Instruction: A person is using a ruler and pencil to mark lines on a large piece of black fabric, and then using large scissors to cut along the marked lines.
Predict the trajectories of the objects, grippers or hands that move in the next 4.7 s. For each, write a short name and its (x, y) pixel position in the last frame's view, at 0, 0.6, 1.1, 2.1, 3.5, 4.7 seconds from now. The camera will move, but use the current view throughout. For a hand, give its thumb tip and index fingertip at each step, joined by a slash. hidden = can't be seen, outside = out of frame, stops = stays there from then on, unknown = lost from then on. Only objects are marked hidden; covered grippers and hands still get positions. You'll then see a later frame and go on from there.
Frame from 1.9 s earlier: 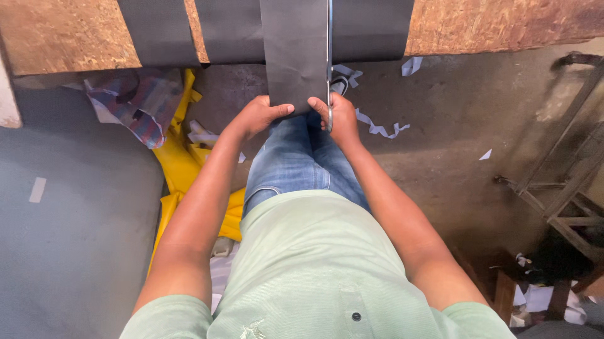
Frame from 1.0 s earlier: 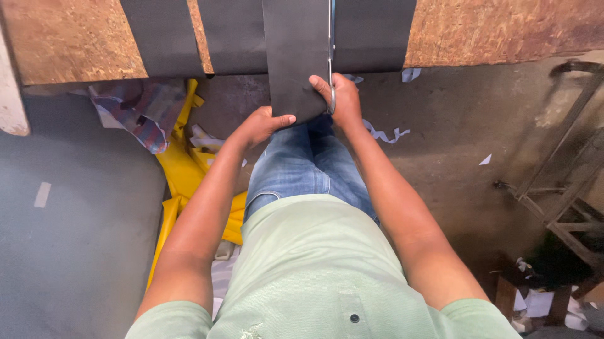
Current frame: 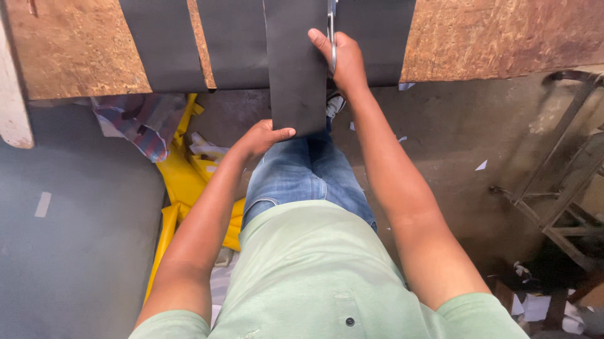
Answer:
large metal scissors: (332, 21) (332, 8) outside outside outside outside
large black fabric sheet: (280, 47) (279, 40) (278, 35) (272, 33) outside outside
left hand: (294, 131)/(297, 127) (293, 131)/(295, 129) (291, 131)/(294, 128) (291, 133)/(293, 131) (343, 49)/(342, 4) (343, 52)/(342, 9)
right hand: (311, 34)/(338, 54) (309, 7)/(335, 30) outside/(330, 17) outside outside outside

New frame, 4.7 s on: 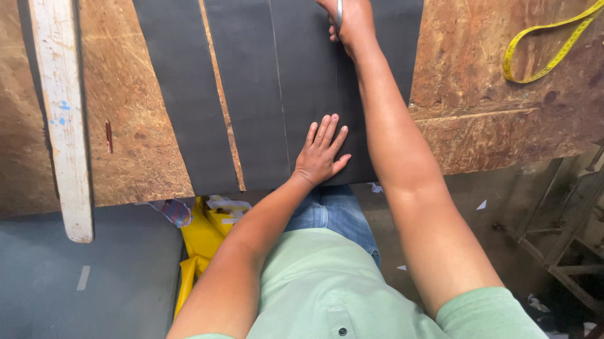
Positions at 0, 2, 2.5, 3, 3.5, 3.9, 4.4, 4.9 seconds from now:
large metal scissors: (339, 11) hidden outside (367, 27) (366, 29) stops
long white wooden ruler: (63, 111) (63, 111) (63, 111) (63, 111) (63, 111) (47, 133) (73, 134) (87, 126)
short red pencil: (109, 137) (109, 137) (109, 137) (109, 137) (81, 132) (67, 130) (104, 145) (94, 150)
left hand: (349, 156)/(347, 128) (350, 155)/(349, 127) (354, 152)/(352, 124) (169, 124)/(153, 116) (91, 142)/(79, 139) (111, 136)/(67, 133) (115, 139)/(83, 140) (124, 144)/(73, 139)

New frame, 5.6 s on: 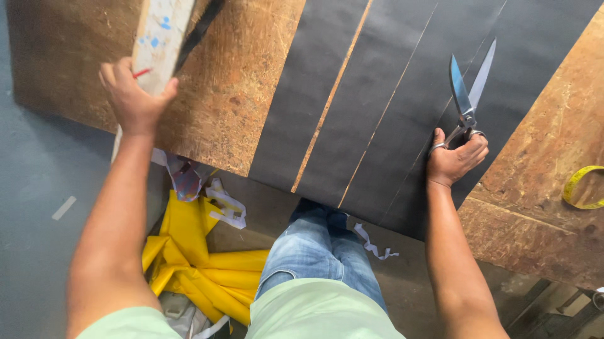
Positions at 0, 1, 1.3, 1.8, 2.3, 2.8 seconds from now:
large metal scissors: (467, 113) (464, 112) (457, 118) (415, 230) (456, 212) (434, 213)
large black fabric sheet: (396, 108) (396, 116) (394, 135) (410, 150) (403, 165) (406, 168)
long white wooden ruler: (159, 42) (76, 25) stops
short red pencil: (142, 73) (323, 49) (326, 67) (303, 188) (324, 187) (326, 190)
left hand: (175, 82)/(134, 66) (336, 61)/(322, 11) (338, 78)/(321, 36) (310, 191)/(300, 161) (324, 185)/(326, 162) (330, 190)/(326, 161)
right hand: (439, 127)/(469, 136) (438, 129)/(472, 133) (431, 139)/(464, 137) (399, 247)/(426, 247) (427, 228)/(459, 232) (414, 230)/(444, 231)

